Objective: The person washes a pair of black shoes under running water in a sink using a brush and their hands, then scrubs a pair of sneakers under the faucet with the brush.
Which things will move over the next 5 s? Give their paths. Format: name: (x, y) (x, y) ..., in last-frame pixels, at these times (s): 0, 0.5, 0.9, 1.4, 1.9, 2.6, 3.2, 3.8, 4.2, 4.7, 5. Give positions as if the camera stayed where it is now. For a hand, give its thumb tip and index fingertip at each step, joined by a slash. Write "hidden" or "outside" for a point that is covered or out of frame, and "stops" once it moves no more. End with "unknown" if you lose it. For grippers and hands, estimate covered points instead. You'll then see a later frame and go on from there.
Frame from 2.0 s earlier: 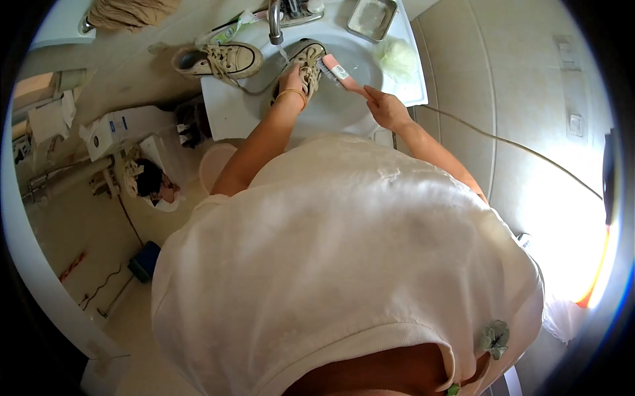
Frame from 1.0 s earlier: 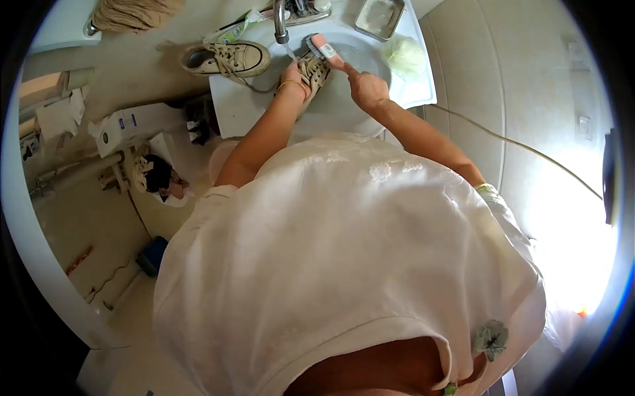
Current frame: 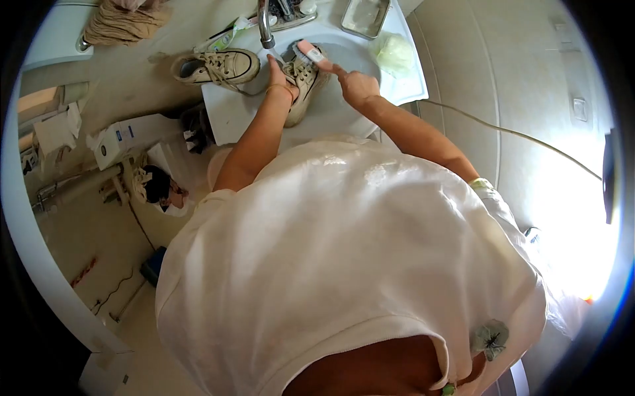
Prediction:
pink scrub brush: (319, 58) (348, 62) (343, 74) (319, 59) (309, 89) (302, 79) (321, 51) (345, 68) (329, 69) (311, 72) (342, 63)
left hand: (269, 53)/(293, 55) (301, 73)/(299, 72) (286, 74)/(290, 74) (284, 74)/(289, 72) (273, 67)/(287, 66) (278, 74)/(290, 66) (292, 69)/(303, 68) (310, 91)/(303, 106) (314, 87)/(305, 101) (313, 92)/(306, 101) (310, 84)/(300, 99)
right hand: (345, 83)/(335, 69) (371, 91)/(366, 77) (361, 87)/(358, 78) (351, 84)/(339, 72) (348, 104)/(335, 92) (341, 92)/(328, 84) (348, 77)/(340, 66) (373, 94)/(366, 80) (362, 91)/(353, 79) (343, 92)/(336, 81) (362, 89)/(359, 78)

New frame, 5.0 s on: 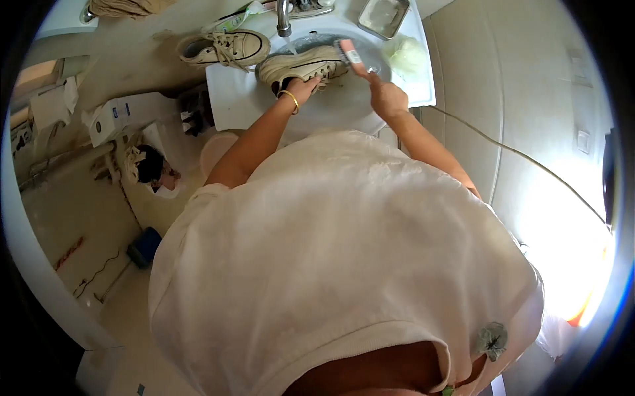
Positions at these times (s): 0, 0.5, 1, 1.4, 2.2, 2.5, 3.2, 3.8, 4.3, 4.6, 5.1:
off-white canvas sneaker: (302, 68) (307, 73) (310, 72) (312, 72) (308, 87) (306, 93) (305, 92) (311, 82) (320, 66) (318, 67) (314, 62)
pink scrub brush: (355, 59) (355, 58) (369, 64) (349, 33) (325, 64) (318, 67) (305, 72) (321, 61) (327, 66) (315, 64) (308, 64)
left hand: (319, 77)/(306, 90) (314, 71)/(313, 77) (293, 56)/(298, 59) (293, 60)/(303, 62) (314, 80)/(308, 88) (313, 91)/(308, 91) (310, 99)/(312, 97) (312, 79)/(310, 77) (290, 50)/(312, 51) (278, 50)/(311, 51) (270, 53)/(305, 52)
right hand: (373, 88)/(370, 77) (374, 82)/(373, 74) (391, 94)/(388, 85) (380, 53)/(368, 47) (349, 71)/(346, 70) (342, 75)/(338, 75) (341, 81)/(335, 79) (345, 72)/(343, 72) (356, 87)/(348, 75) (344, 85)/(336, 72) (344, 89)/(335, 77)

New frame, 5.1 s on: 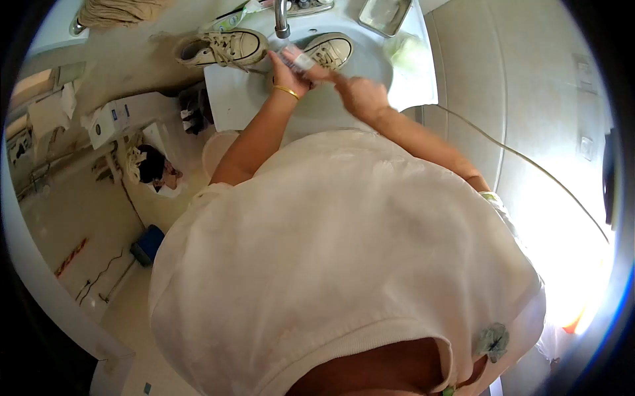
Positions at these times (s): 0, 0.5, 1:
off-white canvas sneaker: (314, 60) (312, 67) (306, 71)
pink scrub brush: (308, 64) (345, 48) (324, 58)
left hand: (269, 52)/(305, 51) (266, 52)/(303, 51) (291, 55)/(295, 54)
right hand: (345, 90)/(336, 77) (368, 74)/(365, 61) (351, 89)/(348, 74)

